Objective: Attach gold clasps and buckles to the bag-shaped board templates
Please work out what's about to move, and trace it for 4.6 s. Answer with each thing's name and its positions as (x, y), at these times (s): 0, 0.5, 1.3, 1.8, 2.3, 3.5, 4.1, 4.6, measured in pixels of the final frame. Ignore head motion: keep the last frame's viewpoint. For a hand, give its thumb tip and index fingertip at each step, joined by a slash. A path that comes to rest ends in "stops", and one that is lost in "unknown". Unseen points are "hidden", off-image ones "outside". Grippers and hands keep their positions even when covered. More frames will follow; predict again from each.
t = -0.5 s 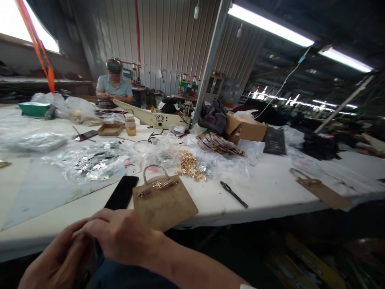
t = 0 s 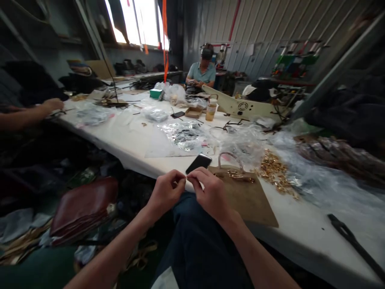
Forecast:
thin roll of tape: (180, 182) (178, 184) (173, 162) stops
brown bag-shaped board with handle and straps: (242, 195) (242, 195) (230, 190) (235, 192) stops
left hand: (186, 181)/(186, 183) (184, 183)/(185, 184) (176, 164)/(178, 162) (227, 186)/(236, 183) (226, 180)/(228, 171) (229, 183)/(231, 171) stops
right hand: (192, 177)/(187, 180) (191, 180)/(186, 184) (245, 190)/(240, 185) (245, 181)/(240, 172) (241, 184)/(234, 171) (240, 184)/(232, 170) (241, 183)/(233, 170) (237, 179)/(231, 167)

